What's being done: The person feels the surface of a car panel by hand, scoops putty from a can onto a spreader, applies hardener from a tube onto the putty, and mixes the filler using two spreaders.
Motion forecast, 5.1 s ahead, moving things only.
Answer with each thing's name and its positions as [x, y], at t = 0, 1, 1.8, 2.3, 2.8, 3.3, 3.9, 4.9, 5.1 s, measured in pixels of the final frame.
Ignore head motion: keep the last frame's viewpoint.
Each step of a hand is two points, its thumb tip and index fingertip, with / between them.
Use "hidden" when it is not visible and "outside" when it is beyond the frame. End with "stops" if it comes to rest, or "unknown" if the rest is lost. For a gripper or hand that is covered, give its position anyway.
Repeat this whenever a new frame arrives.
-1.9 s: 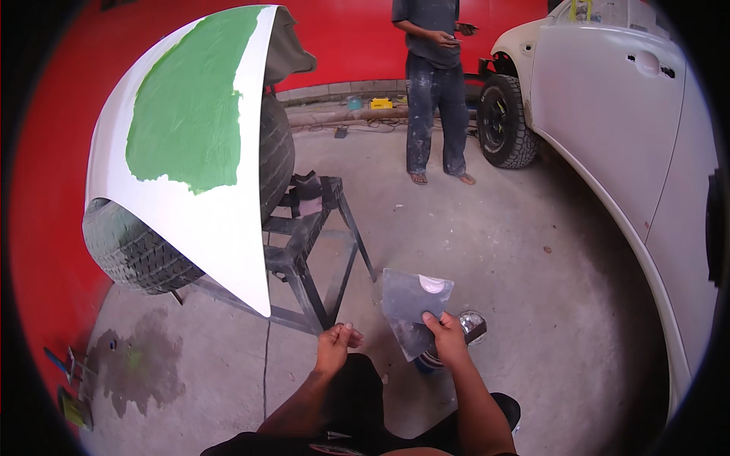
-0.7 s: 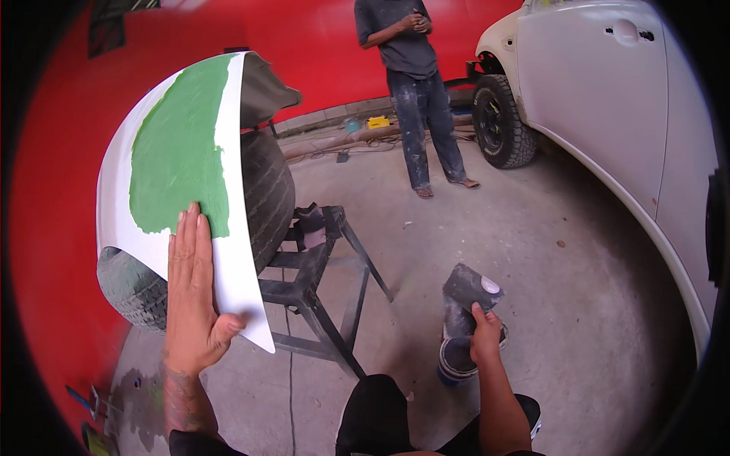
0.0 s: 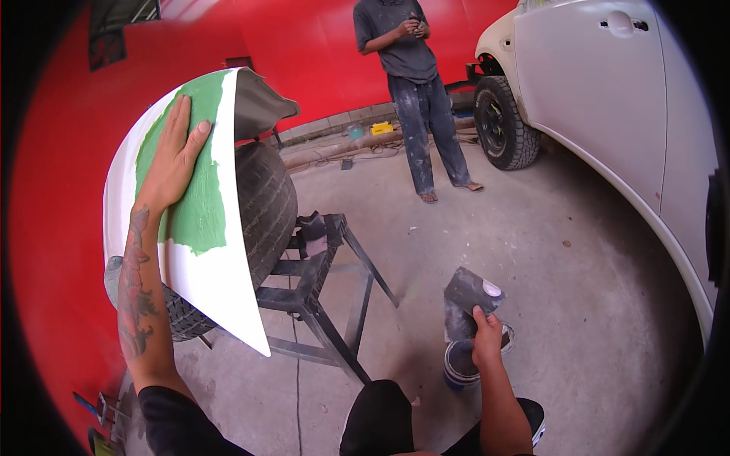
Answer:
left hand: [206, 123]/[183, 99] [253, 215]/[225, 131] [244, 139]/[214, 95] [234, 121]/[208, 85] [271, 271]/[221, 182] [232, 182]/[200, 129] [224, 137]/[198, 98] [249, 335]/[202, 248] [241, 337]/[197, 249]

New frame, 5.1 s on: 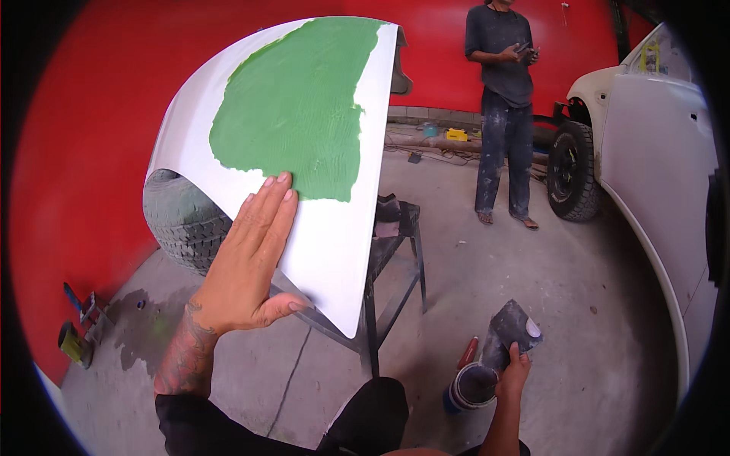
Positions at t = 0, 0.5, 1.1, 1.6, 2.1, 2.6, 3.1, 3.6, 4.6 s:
left hand: [316, 306]/[292, 194] [307, 160]/[286, 96] [271, 118]/[254, 81] unknown

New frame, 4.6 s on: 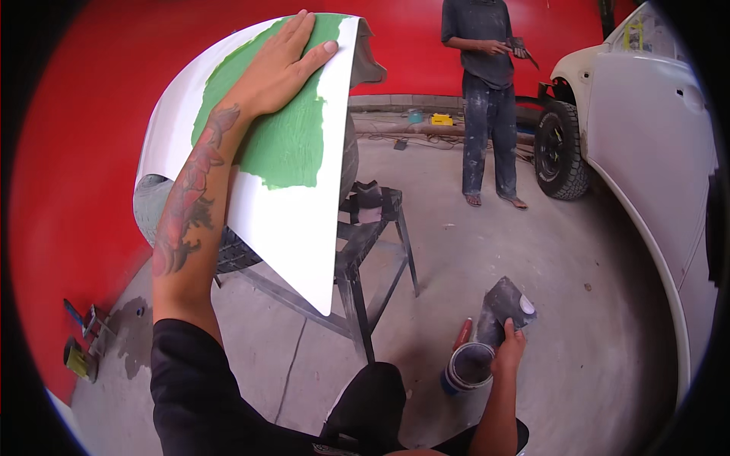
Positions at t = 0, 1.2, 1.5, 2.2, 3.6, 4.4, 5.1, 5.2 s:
left hand: [328, 48]/[308, 13] [342, 290]/[302, 187] [310, 254]/[271, 163] [315, 251]/[277, 163] [297, 182]/[264, 117] [269, 149]/[244, 103] [258, 196]/[229, 142] [252, 171]/[226, 125]

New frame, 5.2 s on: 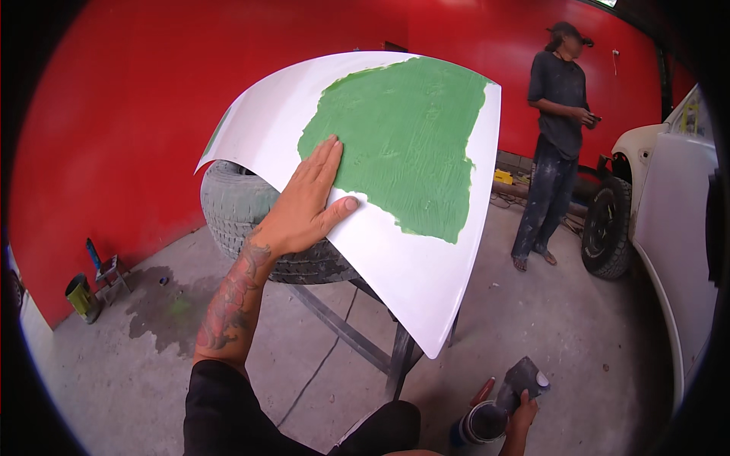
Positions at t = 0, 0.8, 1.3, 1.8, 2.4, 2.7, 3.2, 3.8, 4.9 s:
left hand: [358, 201]/[335, 145] [362, 213]/[340, 152] [431, 160]/[414, 101] [464, 212]/[454, 130] [478, 146]/[455, 86] [490, 129]/[460, 75] unknown

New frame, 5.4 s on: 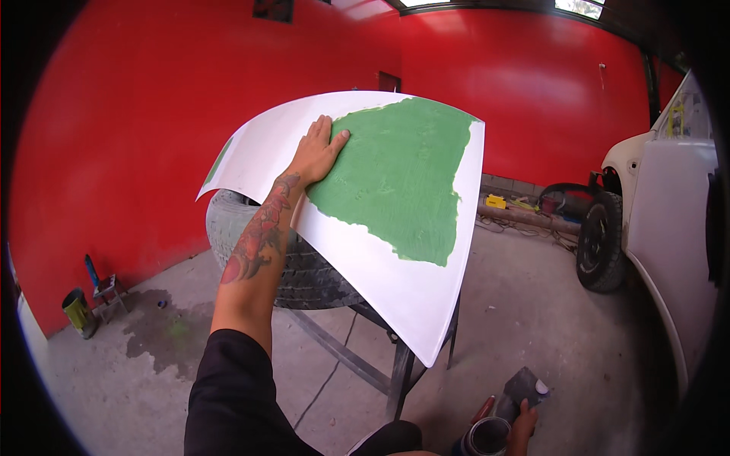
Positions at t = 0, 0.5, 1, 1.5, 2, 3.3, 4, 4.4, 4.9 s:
left hand: [348, 131]/[326, 114] [359, 139]/[337, 119] [376, 170]/[362, 135] [379, 170]/[366, 133] [415, 160]/[398, 121] unknown

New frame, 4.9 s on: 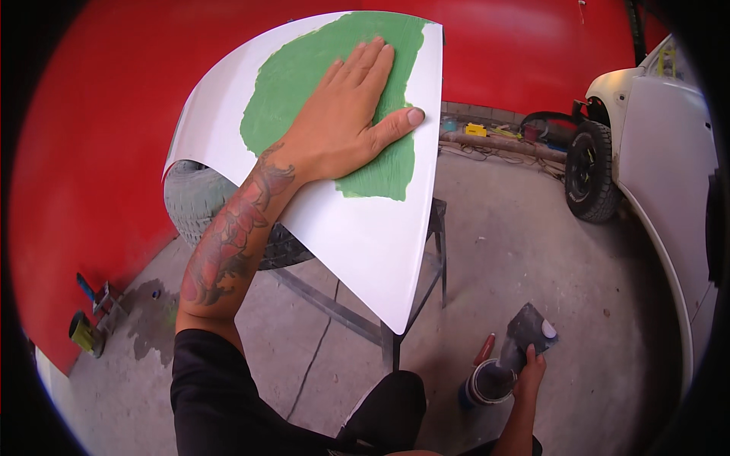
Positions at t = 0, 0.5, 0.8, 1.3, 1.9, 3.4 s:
left hand: [418, 121]/[380, 49] [405, 247]/[376, 138] [382, 287]/[371, 190] [344, 126]/[351, 22] [296, 131]/[325, 58] [370, 225]/[342, 126]

